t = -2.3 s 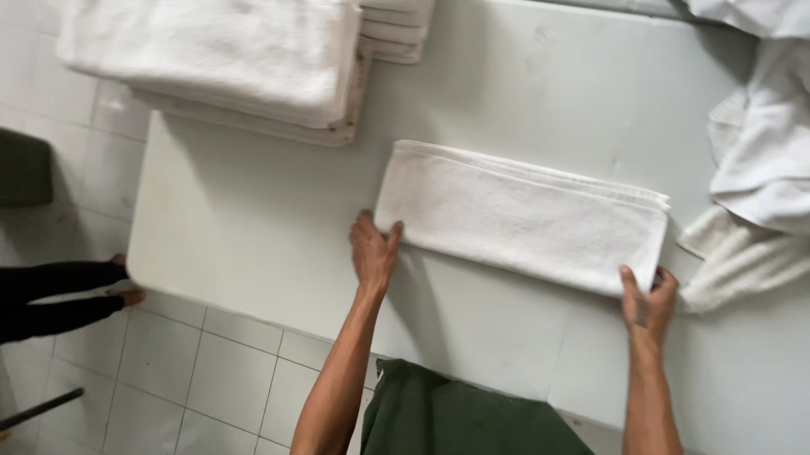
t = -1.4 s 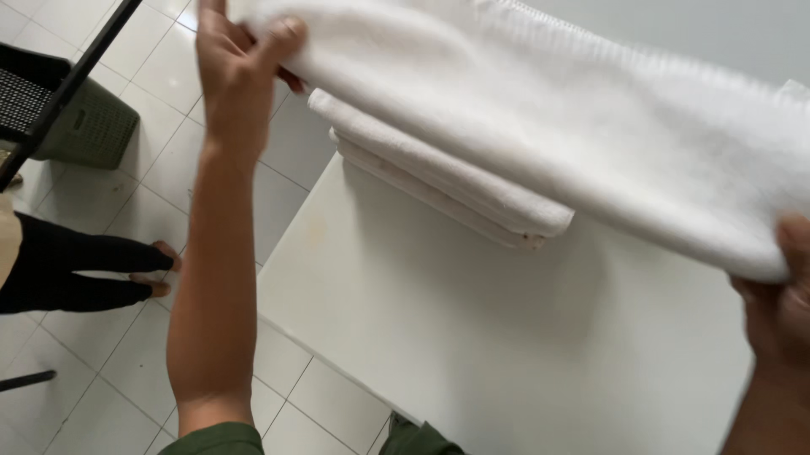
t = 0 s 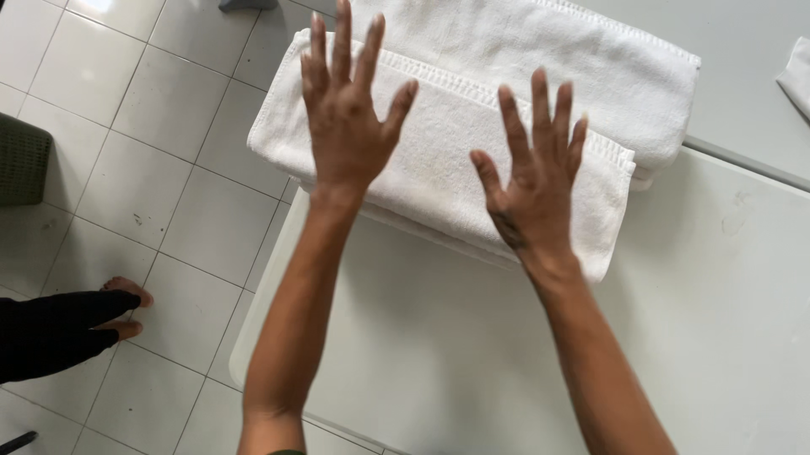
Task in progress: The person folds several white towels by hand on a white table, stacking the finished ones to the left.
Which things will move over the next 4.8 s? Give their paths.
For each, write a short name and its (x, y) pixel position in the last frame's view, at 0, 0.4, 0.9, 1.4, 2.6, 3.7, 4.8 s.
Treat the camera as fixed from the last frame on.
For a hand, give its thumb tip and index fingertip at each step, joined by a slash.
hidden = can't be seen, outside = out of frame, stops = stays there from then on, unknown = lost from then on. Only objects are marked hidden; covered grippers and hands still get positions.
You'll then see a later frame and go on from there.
white hand towel: hidden hidden hidden hidden outside outside (744, 323)
left hand: (412, 89)/(373, 28) (421, 133)/(388, 81) (541, 166)/(514, 108) (613, 424)/(565, 387) outside/(729, 450) (715, 452)/(686, 422) (630, 338)/(604, 323)
right hand: (474, 165)/(508, 104) (491, 197)/(534, 144) (612, 247)/(671, 206) (624, 377)/(633, 345) outside outside (781, 413)/(764, 428)

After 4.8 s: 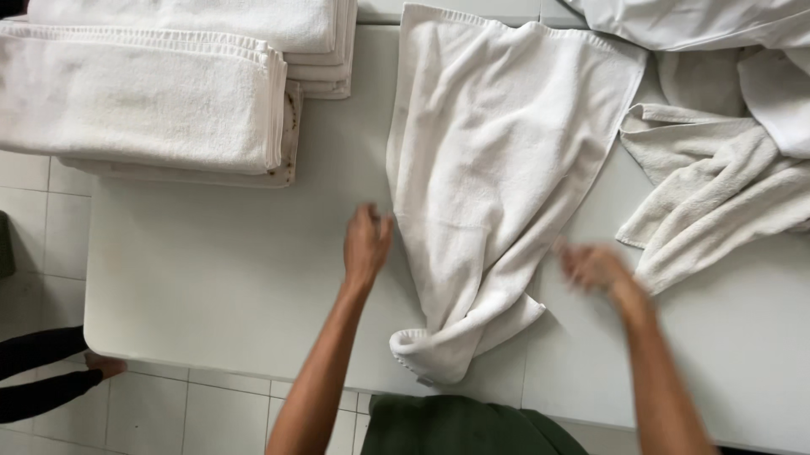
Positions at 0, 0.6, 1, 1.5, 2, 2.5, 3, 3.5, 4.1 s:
white hand towel: (494, 177) (492, 205) (511, 217) (492, 222) (485, 232) (490, 222) (490, 222) (498, 224) (497, 231)
left hand: (391, 222)/(379, 217) (457, 291)/(459, 268) (488, 311)/(489, 301) (369, 375)/(359, 365) (342, 383)/(332, 385) (370, 326)/(359, 307) (401, 190)/(384, 165) (400, 79)/(387, 78) (382, 49)/(380, 50)
right hand: (567, 252)/(567, 272) (517, 342)/(502, 316) (587, 334)/(563, 305) (566, 402)/(586, 388) (574, 424)/(573, 422) (539, 353)/(555, 336) (594, 207)/(614, 184) (589, 108)/(608, 79) (635, 70)/(665, 63)

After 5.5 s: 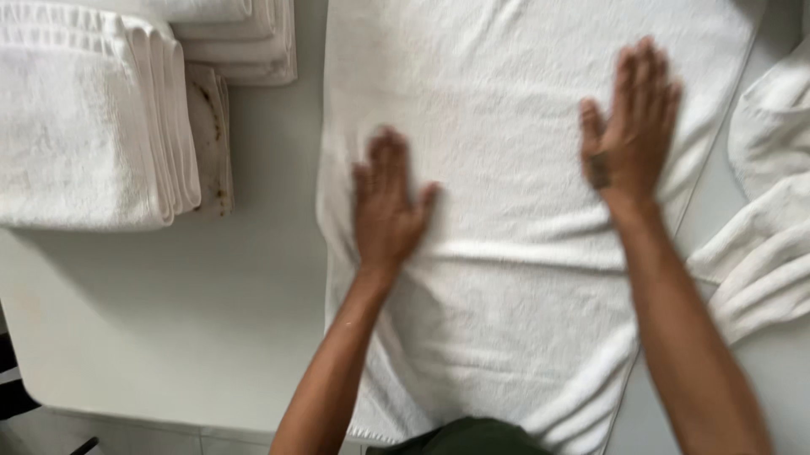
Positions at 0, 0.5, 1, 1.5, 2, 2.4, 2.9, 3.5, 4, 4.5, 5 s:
white hand towel: (513, 190) (513, 190) (516, 186) (502, 197) (485, 264) (474, 307) (479, 320) (486, 236) (487, 238) (488, 237) (494, 216)
left hand: (436, 186)/(398, 139) (383, 324)/(355, 285) (340, 406)/(325, 411) (311, 442)/(295, 442) outside outside (231, 431)/(258, 388) (328, 148)/(331, 160) (344, 120)/(336, 133) (330, 106)/(324, 128) (319, 78)/(314, 90)
right hand: (585, 108)/(626, 55) (572, 352)/(600, 316) (585, 443)/(602, 447) outside outside outside outside (697, 195)/(691, 197) (675, 154)/(689, 153) (685, 146)/(698, 144) (707, 100)/(721, 103)

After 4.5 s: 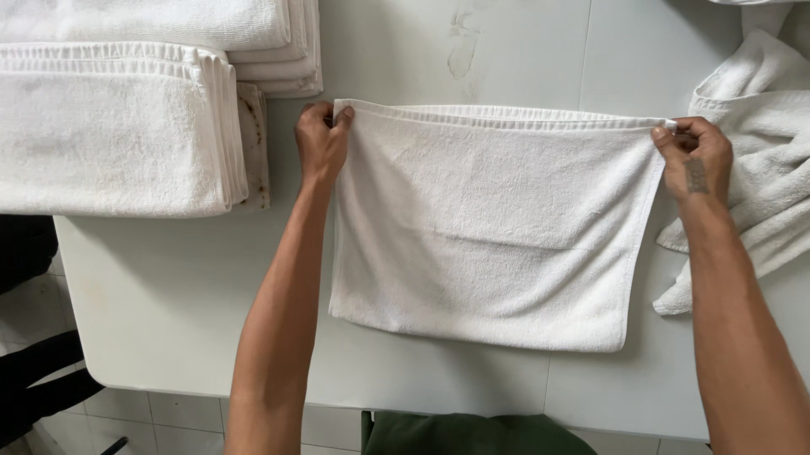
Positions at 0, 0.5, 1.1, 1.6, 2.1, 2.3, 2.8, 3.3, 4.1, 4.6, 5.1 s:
white hand towel: (491, 227) (495, 208) (486, 204) (474, 277) (475, 276) (479, 273) (480, 268) (481, 261) (482, 262) (483, 254) (491, 229)
left hand: (348, 115)/(343, 134) (339, 92)/(334, 102) (345, 272)/(341, 286) (341, 347)/(333, 351) (348, 193)/(339, 199) (339, 176)/(333, 188) (346, 168)/(329, 183) (345, 171)/(326, 163) (343, 168)/(336, 178) (333, 155)/(326, 169) (351, 223)/(335, 220)
right hand: (656, 137)/(668, 135) (672, 96)/(684, 99) (618, 291)/(633, 320) (597, 372)/(616, 368) (622, 202)/(636, 202) (638, 185)/(650, 187) (631, 183)/(646, 180) (622, 196)/(646, 192) (633, 189)/(643, 180) (640, 180)/(653, 167) (636, 227)/(645, 236)

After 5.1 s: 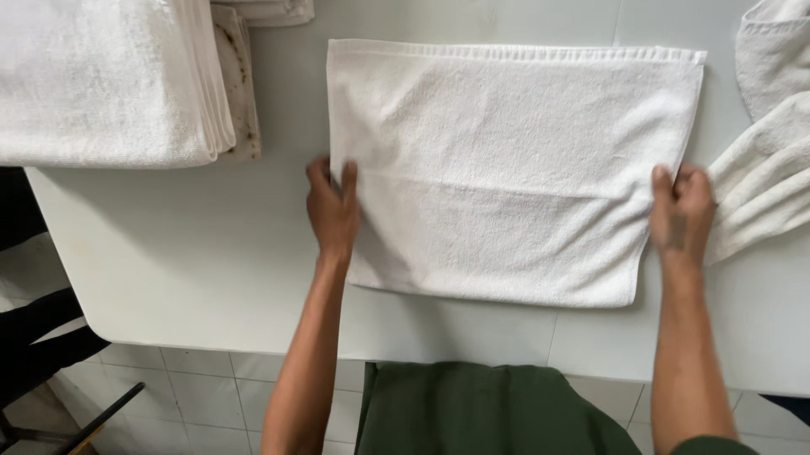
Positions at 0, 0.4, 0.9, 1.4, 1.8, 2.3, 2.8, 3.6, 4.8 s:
white hand towel: (504, 177) (498, 181) (497, 189) (494, 181) (477, 192) (451, 196) (431, 197) (428, 195) (489, 181)
left hand: (351, 170)/(333, 167) (340, 226)/(335, 233) (346, 257)/(333, 256) (346, 255)/(342, 256) (354, 261)/(352, 261) (339, 268)/(331, 286) (340, 272)/(345, 270) (341, 272)/(344, 272) (358, 228)/(331, 210)
right hand: (664, 172)/(673, 182) (632, 239)/(641, 255) (629, 263)/(645, 272) (404, 182)/(395, 150) (350, 149)/(332, 113) (333, 149)/(331, 92) (347, 92)/(356, 75) (349, 81)/(331, 56) (642, 194)/(672, 183)

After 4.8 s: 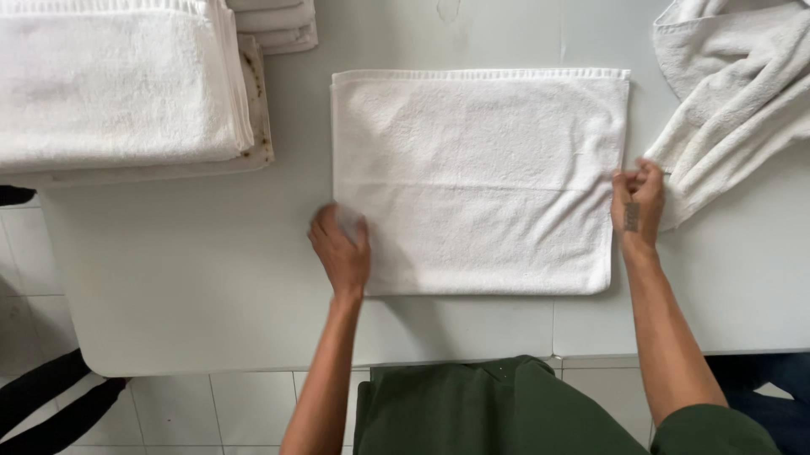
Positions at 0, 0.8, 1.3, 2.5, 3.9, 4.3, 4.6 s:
white hand towel: (478, 183) (476, 177) (488, 130) (485, 191) stops
left hand: (365, 227)/(339, 211) (314, 158)/(298, 154) (302, 165)/(276, 159) (344, 152)/(341, 151) (427, 182)/(398, 144) (382, 196)/(356, 172) (350, 204)/(328, 206)
right hand: (613, 176)/(636, 165) (634, 174)/(652, 156) (693, 172)/(719, 139) (614, 186)/(625, 176) (560, 188)/(582, 151) (603, 206)/(629, 185) (600, 227)/(621, 227)

